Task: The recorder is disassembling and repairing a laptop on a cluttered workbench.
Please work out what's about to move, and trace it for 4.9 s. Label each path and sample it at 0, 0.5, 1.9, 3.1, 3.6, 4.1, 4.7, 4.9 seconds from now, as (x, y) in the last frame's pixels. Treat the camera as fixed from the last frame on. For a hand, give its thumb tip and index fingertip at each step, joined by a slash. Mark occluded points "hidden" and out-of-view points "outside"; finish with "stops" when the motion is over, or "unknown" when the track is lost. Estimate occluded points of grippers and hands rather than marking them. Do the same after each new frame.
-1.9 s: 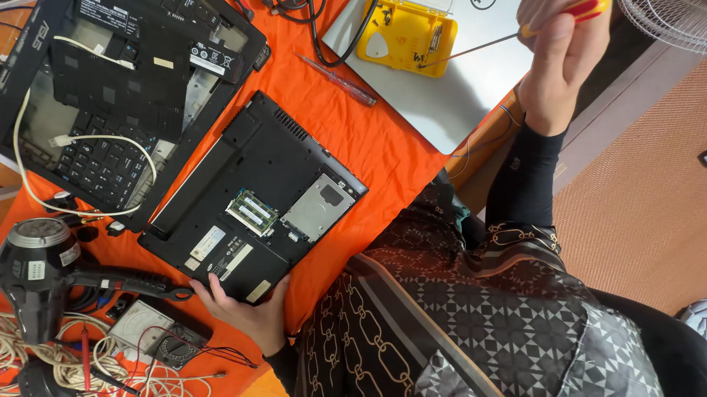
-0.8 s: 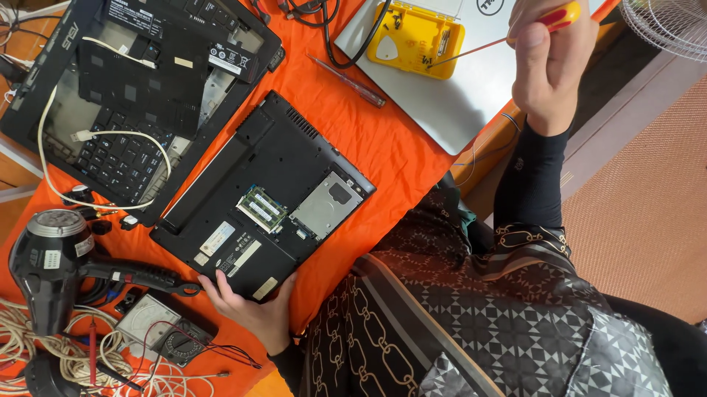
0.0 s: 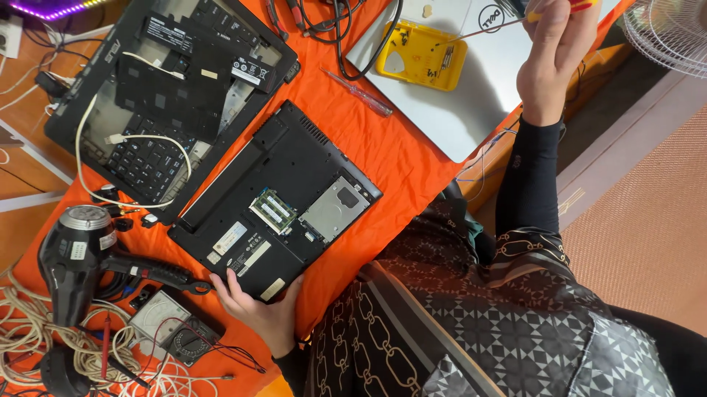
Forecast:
yellow and red screwdriver: (528, 18) outside (570, 20) outside (564, 11) (564, 18) (568, 23) (576, 21)
left hand: (299, 275)/(228, 268) (300, 278)/(224, 274) (301, 273)/(224, 263) (292, 270)/(216, 265) (286, 257)/(211, 247) stops
right hand: (558, 9)/(542, 18) outside (625, 9)/(608, 11) outside (616, 7)/(603, 6) (615, 13)/(599, 14) (625, 12)/(607, 11) (641, 15)/(614, 18)

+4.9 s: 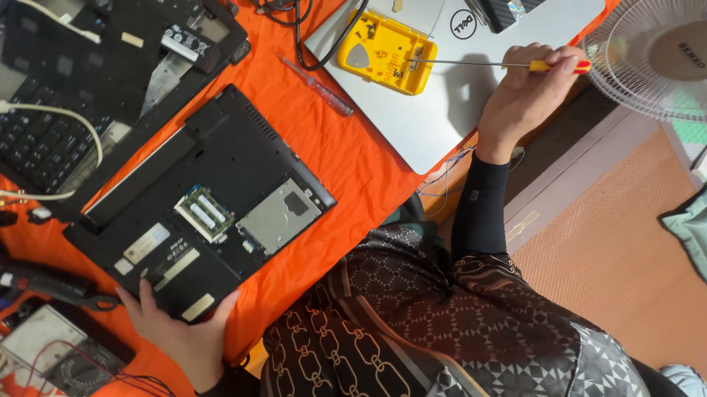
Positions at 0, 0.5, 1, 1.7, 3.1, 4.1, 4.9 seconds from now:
yellow and red screwdriver: (521, 65) (516, 65) (514, 59) (515, 55) (513, 55) (514, 50) (511, 42)
left hand: (238, 291)/(141, 283) (237, 298)/(141, 289) (246, 295)/(149, 286) (247, 290)/(156, 282) (252, 289)/(161, 282) (247, 286)/(156, 281) (245, 280)/(158, 272)
right hand: (574, 64)/(552, 65) (566, 65)/(547, 68) (559, 61)/(537, 66) (560, 58)/(545, 56) (557, 57)/(540, 57) (560, 49)/(545, 48) (564, 40)/(541, 38)

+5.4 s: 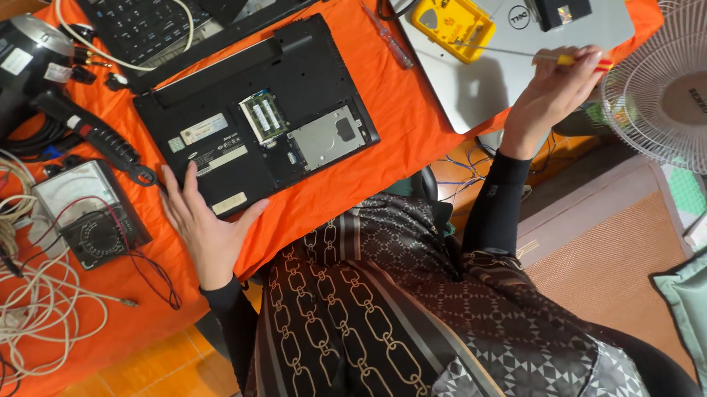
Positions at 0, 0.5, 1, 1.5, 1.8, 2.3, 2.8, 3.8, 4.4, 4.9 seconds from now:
yellow and red screwdriver: (552, 58) (513, 88) (403, 138) (399, 132) (395, 119) (397, 118) (399, 116) (406, 114) (523, 108) (438, 133)
right hand: (596, 61)/(579, 58) (531, 104)/(529, 100) (390, 175)/(391, 158) (391, 155)/(391, 129) (389, 137)/(376, 126) (391, 132)/(377, 127) (394, 129)/(379, 123) (404, 133)/(392, 118) (518, 127)/(533, 125) (430, 168)/(428, 155)

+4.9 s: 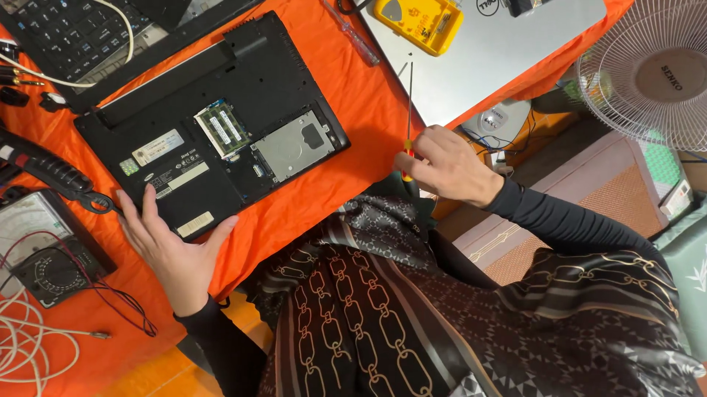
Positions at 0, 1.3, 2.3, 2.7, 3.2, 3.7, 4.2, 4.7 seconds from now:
yellow and red screwdriver: (409, 135) (433, 119) (377, 95) (378, 97) (369, 104) (374, 103) (378, 101) (386, 104)
left hand: (234, 217)/(150, 188) (236, 221)/(154, 192) (234, 242)/(142, 214) (236, 240)/(142, 214) (234, 242)/(140, 218) (224, 246)/(139, 222) (214, 243)/(136, 222) (217, 240)/(143, 218)
right hand: (405, 171)/(400, 159) (430, 141)/(432, 140) (416, 86)/(405, 87) (418, 86)/(405, 81) (412, 95)/(401, 97) (419, 98)/(407, 108) (419, 97)/(408, 104) (429, 101)/(416, 107)

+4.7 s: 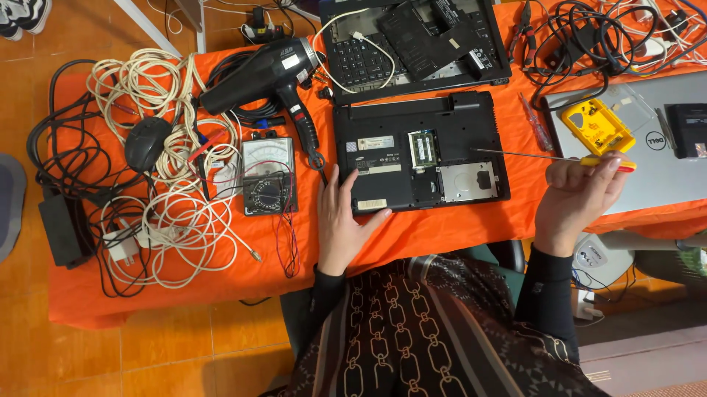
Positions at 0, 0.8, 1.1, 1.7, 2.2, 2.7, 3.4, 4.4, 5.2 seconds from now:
yellow and red screwdriver: (572, 159) (572, 163) (571, 161) (573, 162) (562, 163) (532, 173) (520, 175) (509, 184) (506, 186)
right hand: (620, 163)/(598, 168) (617, 164)/(596, 171) (616, 164)/(597, 167) (620, 165)/(598, 168) (605, 167)/(590, 164) (565, 165)/(556, 169) (548, 169)/(544, 174) (526, 182)/(530, 183) (525, 185)/(527, 187)

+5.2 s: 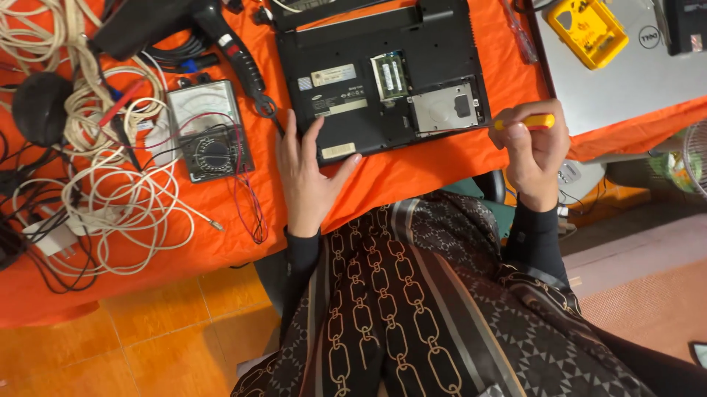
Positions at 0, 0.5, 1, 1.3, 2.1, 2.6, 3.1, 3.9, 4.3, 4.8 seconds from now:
yellow and red screwdriver: (493, 125) (497, 127) (495, 127) (497, 124) (490, 121) (458, 106) (456, 114) (463, 112) (459, 109) (456, 112)
right hand: (514, 122)/(516, 124) (520, 123)/(521, 125) (517, 122)/(519, 120) (520, 119)/(521, 122) (509, 113)/(515, 113) (451, 109)/(467, 81) (459, 104)/(463, 86) (482, 104)/(482, 79) (472, 95)/(478, 78) (461, 99)/(473, 83)

